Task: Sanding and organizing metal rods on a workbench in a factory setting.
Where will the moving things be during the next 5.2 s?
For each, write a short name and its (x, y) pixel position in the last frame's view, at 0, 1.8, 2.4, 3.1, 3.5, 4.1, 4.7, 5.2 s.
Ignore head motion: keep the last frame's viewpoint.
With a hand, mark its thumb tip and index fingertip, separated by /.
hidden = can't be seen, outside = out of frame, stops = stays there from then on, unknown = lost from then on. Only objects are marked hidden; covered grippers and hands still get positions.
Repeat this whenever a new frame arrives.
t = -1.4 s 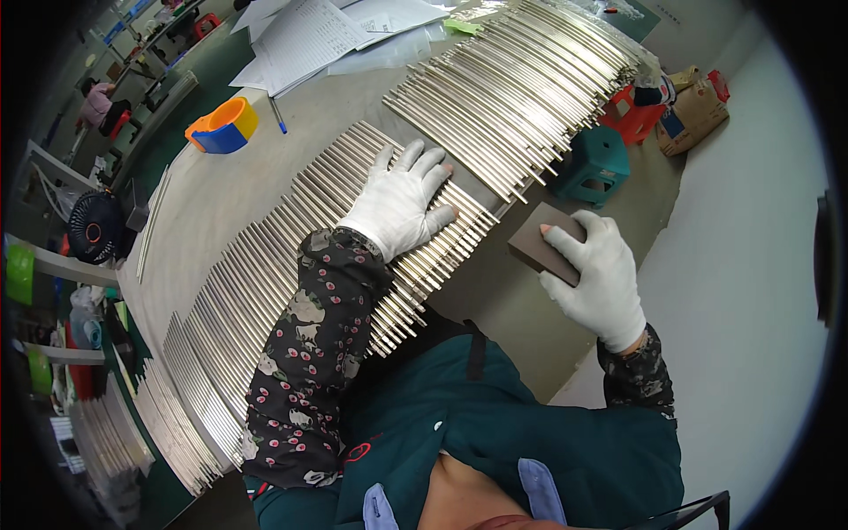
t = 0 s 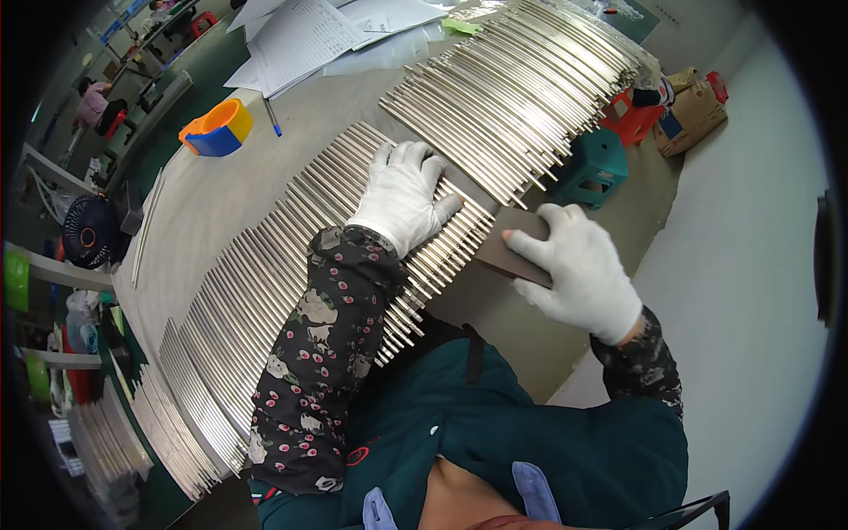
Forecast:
brown sanding block: (517, 246) (522, 266) (542, 256) (530, 258) (492, 241) (491, 236) (489, 240) (525, 247)
row of metal rods: (364, 232) (357, 238) (356, 238) (349, 241) stops
left hand: (457, 199)/(437, 163) (462, 190)/(430, 157) (456, 266)/(460, 195) (446, 282)/(448, 207) (449, 276)/(441, 203) (451, 278)/(441, 199) (456, 279)/(440, 195) (459, 269)/(444, 188)
right hand: (522, 281)/(516, 237) (528, 302)/(522, 253) (539, 293)/(544, 245) (536, 294)/(527, 246) (502, 277)/(498, 230) (506, 275)/(501, 224) (500, 279)/(497, 230) (527, 286)/(525, 239)

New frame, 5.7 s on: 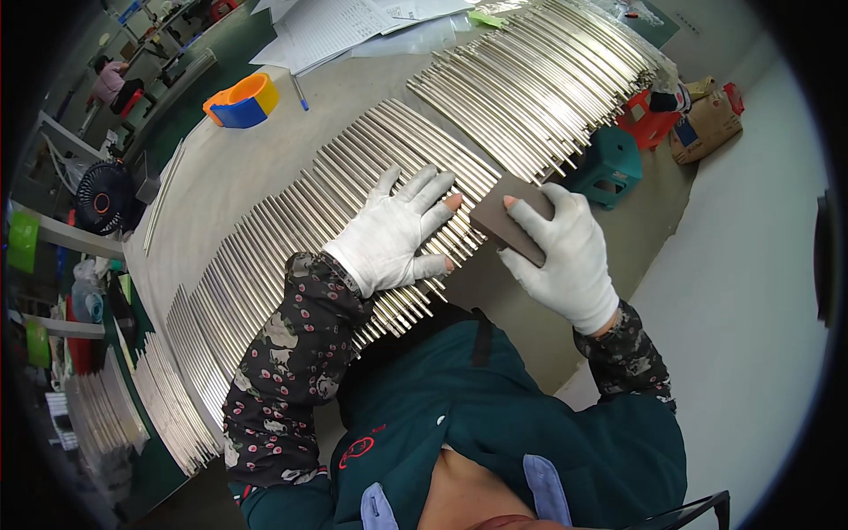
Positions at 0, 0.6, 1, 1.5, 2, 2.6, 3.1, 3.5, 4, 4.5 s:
brown sanding block: (511, 219) (505, 227) (529, 244) (502, 235) (514, 239) (499, 262) (514, 258) (474, 252) (500, 275) (479, 248)
row of metal rods: (364, 216) (361, 217) (357, 217) (354, 220) (351, 223) (346, 223) (343, 226) stops
right hand: (516, 258)/(520, 208) (515, 266)/(513, 221) (522, 274)/(519, 228) (511, 270)/(509, 225) (512, 273)/(514, 223) (503, 299)/(500, 252) (515, 291)/(510, 244) (490, 286)/(484, 238) (510, 307)/(502, 259) (489, 290)/(484, 242)

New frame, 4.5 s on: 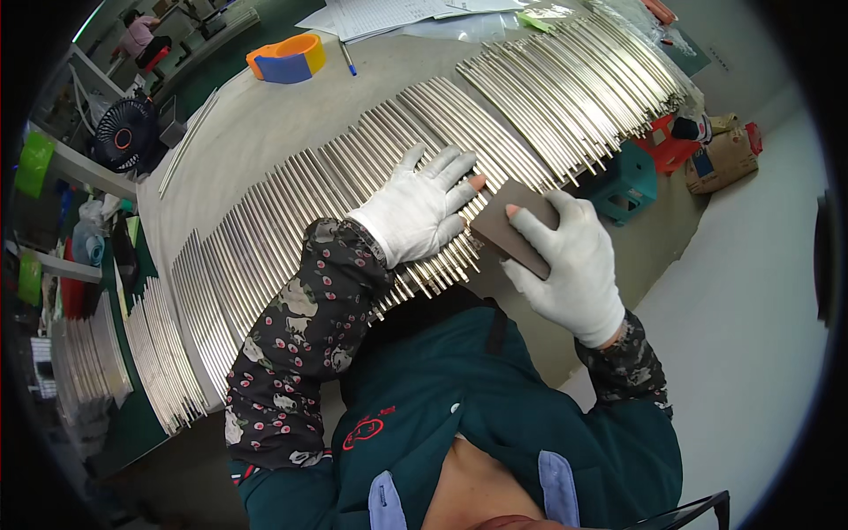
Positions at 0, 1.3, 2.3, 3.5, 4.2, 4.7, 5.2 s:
brown sanding block: (514, 228) (515, 232) (505, 261) (497, 272) (508, 276) (512, 291) (467, 279)
row of metal rods: (374, 196) (372, 200) (372, 203) (364, 211) stops
left hand: (458, 223)/(478, 176) (458, 203)/(462, 153) (468, 201)/(465, 149) (447, 211)/(445, 159) (462, 198)/(458, 148) (465, 197)/(459, 147) (437, 217)/(432, 159)
right hand: (518, 271)/(521, 222) (517, 271)/(522, 220) (507, 297)/(507, 250) (502, 306)/(496, 255) (512, 318)/(503, 267) (507, 323)/(500, 274) (481, 318)/(474, 266)

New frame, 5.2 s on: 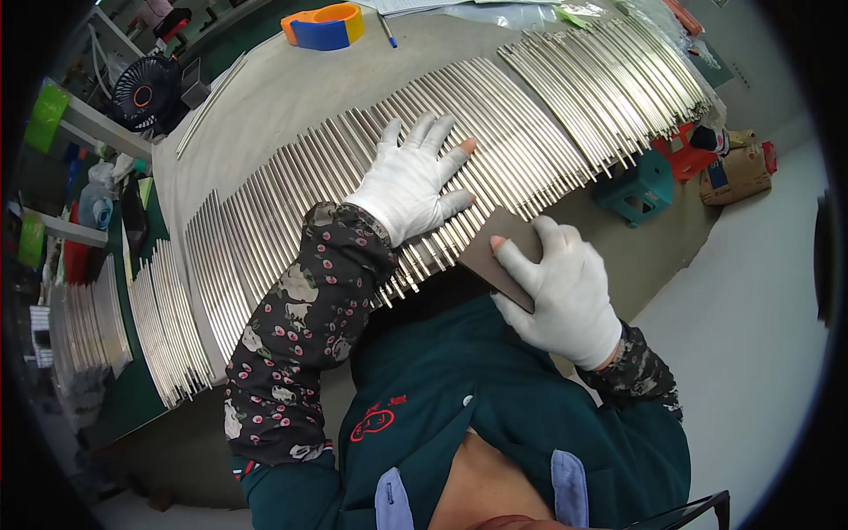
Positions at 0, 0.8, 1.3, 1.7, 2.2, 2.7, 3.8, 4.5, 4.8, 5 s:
brown sanding block: (504, 257) (519, 249) (541, 279) (508, 250) (521, 268) (491, 243) (496, 264) (477, 252) (474, 264) (496, 302)
right hand: (513, 298)/(514, 244) (514, 292)/(518, 239) (539, 315)/(538, 267) (509, 297)/(507, 243) (521, 307)/(518, 251) (491, 289)/(488, 232) (494, 305)/(492, 250) (476, 304)/(473, 252) (484, 319)/(473, 262) (501, 339)/(484, 283)

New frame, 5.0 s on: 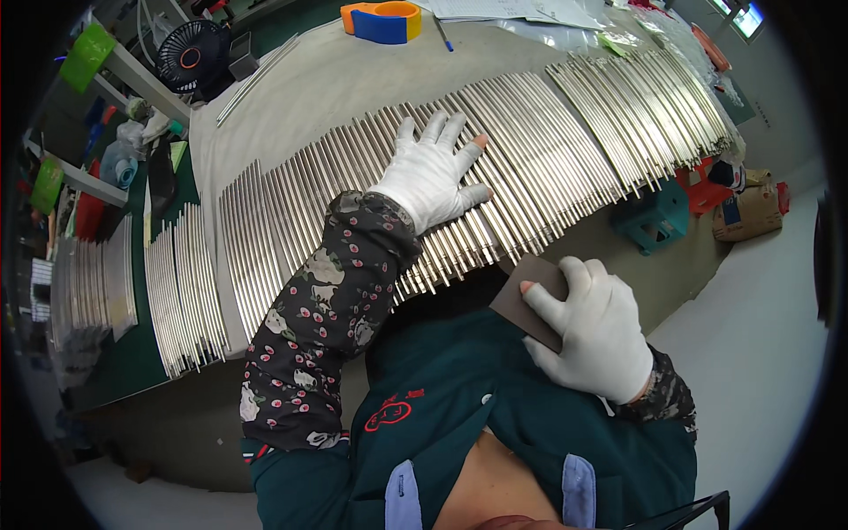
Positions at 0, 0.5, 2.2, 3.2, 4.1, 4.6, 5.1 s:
brown sanding block: (533, 301) (501, 252) (525, 297) (519, 238) (497, 301) (495, 273) (496, 328)
right hand: (532, 338)/(525, 281) (510, 310)/(504, 252) (521, 329)/(512, 276) (508, 284)/(508, 228) (502, 343)/(484, 292) (499, 321)/(486, 267) (504, 352)/(481, 306)

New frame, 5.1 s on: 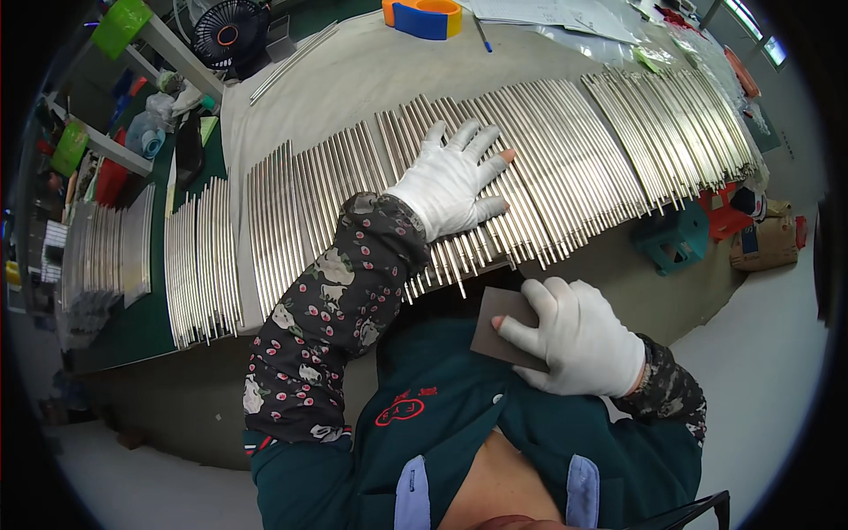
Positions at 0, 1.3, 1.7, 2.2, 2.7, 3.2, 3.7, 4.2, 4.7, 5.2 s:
brown sanding block: (511, 329) (455, 266) (455, 321) (452, 302) (458, 325) (446, 324) (431, 297) (406, 308) (385, 325) (352, 332)
row of metal rods: (453, 188) (433, 196) (431, 197) (428, 198) (422, 202) (415, 205) (414, 203) (412, 202) (389, 207) (393, 208)
left hand: (504, 204)/(504, 147) (432, 177)/(430, 126) unknown
right hand: (517, 354)/(499, 306) (487, 299)/(450, 270) (489, 328)/(446, 303) (491, 308)/(452, 310) (487, 348)/(447, 318) (474, 342)/(438, 316) (470, 336)/(426, 306) (442, 353)/(397, 320) (430, 356)/(380, 328) (393, 369)/(348, 342)

